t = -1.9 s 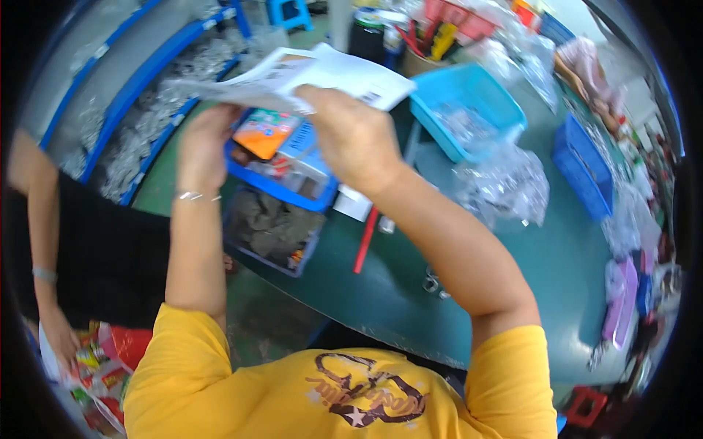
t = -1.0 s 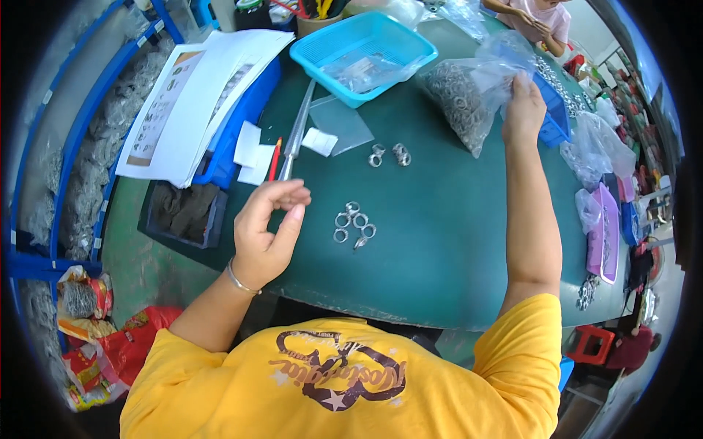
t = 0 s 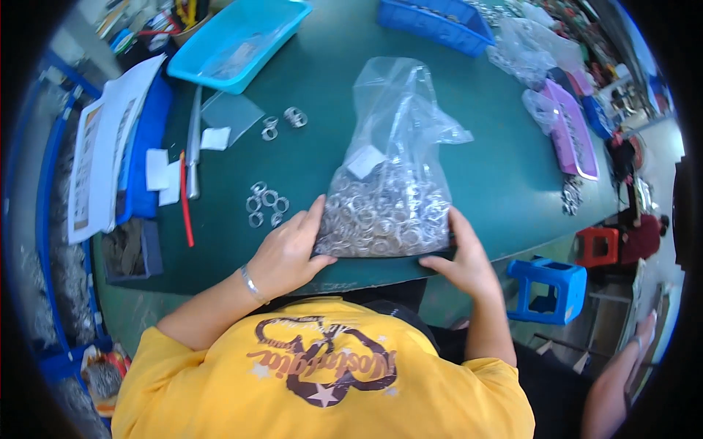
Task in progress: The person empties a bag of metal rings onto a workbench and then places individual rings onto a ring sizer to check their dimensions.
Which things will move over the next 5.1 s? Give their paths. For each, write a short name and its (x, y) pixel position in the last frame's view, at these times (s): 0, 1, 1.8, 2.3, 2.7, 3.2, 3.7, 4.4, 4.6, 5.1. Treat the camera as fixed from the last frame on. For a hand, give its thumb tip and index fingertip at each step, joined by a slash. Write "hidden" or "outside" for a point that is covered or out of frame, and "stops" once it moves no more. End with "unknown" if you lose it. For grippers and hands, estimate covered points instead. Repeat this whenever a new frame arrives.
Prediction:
large clear plastic bag: (393, 176) (415, 185) (428, 207) (439, 155) (402, 223) (388, 187) (439, 186) (464, 152) (461, 141) (560, 124)
heap of silver rings: (384, 217) (395, 210) (420, 204) (430, 172) (397, 178) (380, 145) (382, 169) (379, 151) (383, 151) (388, 158)
left hand: (329, 262)/(319, 197) (326, 234)/(328, 171) (397, 257)/(381, 162) (400, 141)/(405, 133) (370, 216)/(374, 208) (364, 191)/(373, 183) (367, 217)/(371, 184) (376, 210)/(336, 141) (375, 224)/(333, 146) (366, 233)/(341, 155)
right hand: (424, 259)/(447, 206) (440, 255)/(444, 257) (419, 246)/(477, 187) (493, 139)/(481, 141) (471, 244)/(456, 231) (407, 199)/(407, 179) (462, 201)/(465, 186) (444, 177)/(446, 166) (475, 163)/(468, 163) (566, 140)/(562, 138)

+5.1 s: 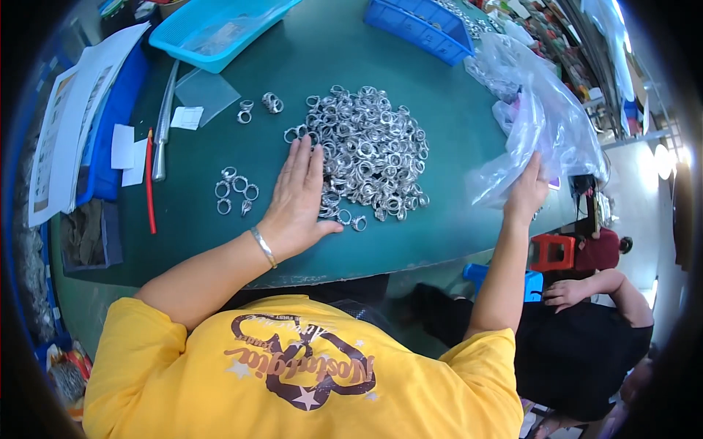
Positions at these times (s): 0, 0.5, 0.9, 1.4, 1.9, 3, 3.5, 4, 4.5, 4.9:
large clear plastic bag: (533, 137) (485, 96) stops
heap of silver rings: (365, 151) (366, 149) (364, 162) (355, 171) stops
tapered metal ring sizer: (164, 121) (164, 121) (164, 121) (164, 121) (166, 105) (477, 82) (371, 97) (291, 129) (275, 147) (271, 149)
silver ring: hidden hidden hidden hidden hidden hidden (277, 85) (195, 104) (185, 101) (215, 122)
left hand: (335, 225)/(320, 144) (348, 181)/(318, 119) (372, 123)/(356, 98) (262, 95)/(257, 85) (165, 129)/(160, 123) (362, 99)/(352, 93) (258, 87)/(267, 80) (192, 109)/(210, 92) (182, 108)/(202, 92) (222, 133)/(231, 117)
right hand: (536, 153)/(531, 150) (420, 124)/(412, 110) (385, 115)/(371, 107) (412, 129)/(397, 120) (396, 112)/(385, 106) (443, 105)/(439, 97) (362, 153)/(357, 131) (323, 191)/(329, 156) (327, 189)/(324, 157) (324, 193)/(321, 158)

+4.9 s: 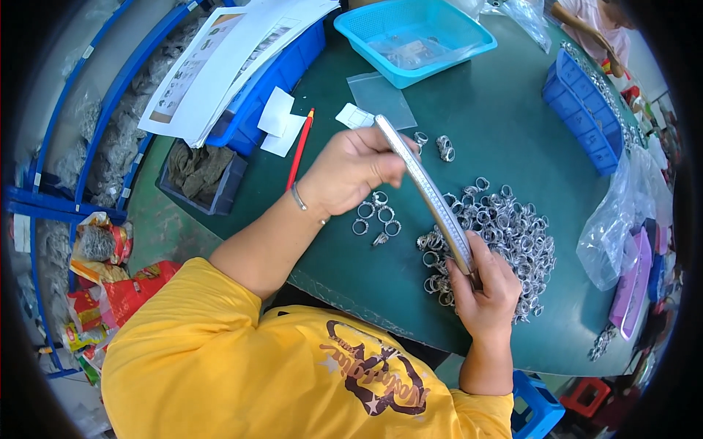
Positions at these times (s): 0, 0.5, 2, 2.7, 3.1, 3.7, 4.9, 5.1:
tapered metal ring sizer: (432, 198) (426, 201) (542, 178) (459, 189) (470, 189) (505, 179) (513, 175) (522, 175)
silver ring: (404, 157) (420, 187) hidden (531, 144) stops
silver ring: hidden hidden (452, 126) (453, 170) (421, 94) hidden hidden hidden
silver ring: hidden hidden hidden hidden hidden (447, 118) (426, 89) hidden
silver ring: hidden hidden hidden hidden hidden (445, 140) (445, 140) (442, 123)
left hand: (396, 161)/(409, 148) (412, 197)/(421, 178) (447, 130)/(448, 128) (446, 183)/(458, 162) (415, 96)/(426, 92) (435, 119)/(442, 112) (442, 68)/(438, 67) (431, 143)/(431, 136)
right hand: (457, 262)/(473, 233) (452, 265)/(466, 237) (520, 239)/(542, 216) (476, 255)/(494, 226) (483, 257)/(502, 227) (499, 247)/(520, 219) (504, 242)/(525, 216) (508, 242)/(530, 216)

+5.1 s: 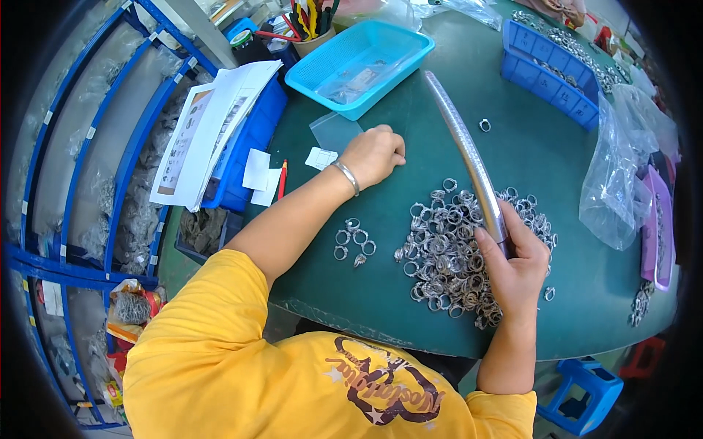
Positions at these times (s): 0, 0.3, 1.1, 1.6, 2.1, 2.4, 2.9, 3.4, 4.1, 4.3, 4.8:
tapered metal ring sizer: (475, 162) (448, 180) (425, 193) (566, 152) (564, 150) (559, 148) (484, 164) (427, 190) (416, 197) (415, 193) (554, 147)
silver ring: (385, 142) (372, 121) (409, 174) hidden hidden hidden hidden hidden hidden hidden hidden
silver ring: hidden hidden hidden (452, 186) (452, 186) (452, 186) (399, 158) (351, 126) (396, 180) (397, 177) (478, 128)
left hand: (397, 161)/(396, 155) (359, 121)/(368, 117) (405, 185)/(416, 170) (463, 123)/(466, 112) (477, 130)/(482, 113) (463, 160)/(461, 148) (382, 159)/(398, 151) (339, 131)/(353, 123) (393, 193)/(403, 166) (399, 188)/(406, 168) (474, 130)/(477, 118)
right hand: (481, 234)/(497, 200) (469, 244)/(484, 209) (460, 246)/(467, 214) (547, 205)/(559, 186) (546, 200)/(560, 182) (541, 202)/(555, 182) (484, 228)/(502, 197) (455, 252)/(465, 217) (454, 254)/(461, 219) (450, 253)/(459, 218) (535, 203)/(549, 185)

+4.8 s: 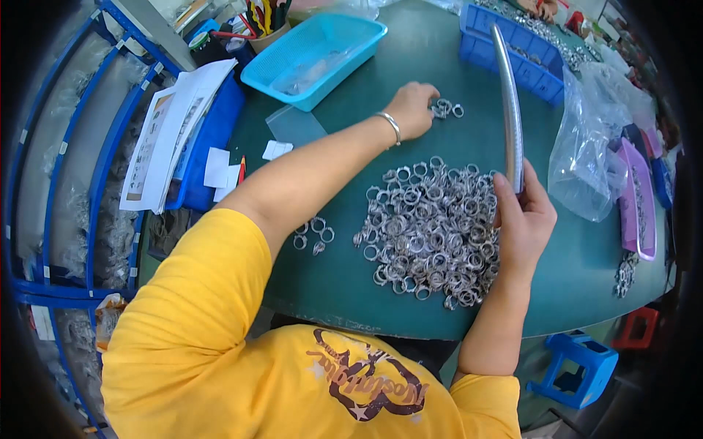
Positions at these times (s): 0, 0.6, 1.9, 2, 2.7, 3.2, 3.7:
tapered metal ring sizer: (513, 121) (471, 129) (546, 120) (550, 124) (489, 117) (398, 170) (376, 181)
silver ring: (420, 169) (412, 159) (341, 49) (324, 35) (295, 67) stops
silver ring: hidden hidden hidden hidden (397, 174) (306, 126) (353, 168)
left hand: (431, 112)/(435, 100) (413, 162)/(418, 154) (337, 49)/(340, 45) (317, 33)/(322, 31) (387, 183)/(383, 179) (293, 122)/(319, 113) (354, 180)/(363, 163)
right hand: (496, 177)/(511, 159) (467, 188)/(483, 161) (514, 184)/(530, 161) (519, 183)/(534, 159) (472, 190)/(490, 162) (426, 234)/(434, 197) (412, 238)/(416, 201)

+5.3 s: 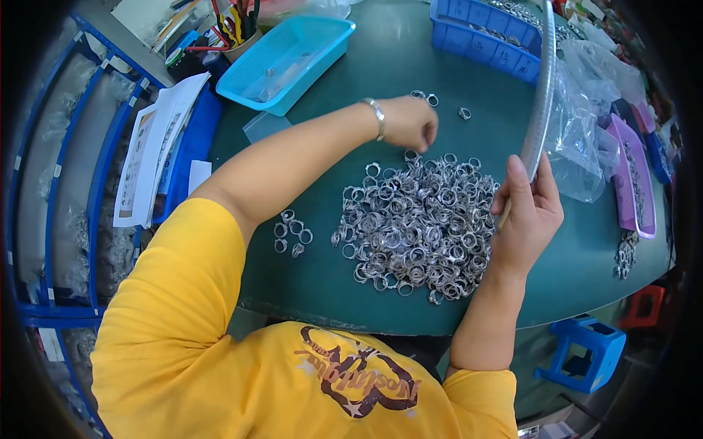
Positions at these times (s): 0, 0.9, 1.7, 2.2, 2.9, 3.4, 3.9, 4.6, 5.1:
tapered metal ring sizer: (540, 110) (369, 162) (357, 167) (479, 97) (384, 161) (363, 168) (365, 164) (448, 109) (451, 112)
silver ring: (412, 156) (291, 117) (331, 149) (399, 101) stops
silver ring: hidden hidden hidden (378, 169) (315, 117) (348, 154) (344, 146) hidden hidden
left hand: (423, 146)/(426, 140) (274, 118)/(290, 112) (328, 158)/(339, 143) (399, 106)/(398, 92) (293, 117)/(311, 107) (329, 157)/(342, 143) (331, 140)/(343, 128) (411, 181)/(405, 171) (375, 166)/(374, 161)
right hand: (514, 158)/(526, 139) (405, 223)/(412, 184) (400, 222)/(401, 184) (468, 169)/(488, 144) (417, 217)/(422, 180) (409, 223)/(409, 187) (408, 218)/(409, 181) (449, 179)/(466, 153) (452, 178)/(470, 152)

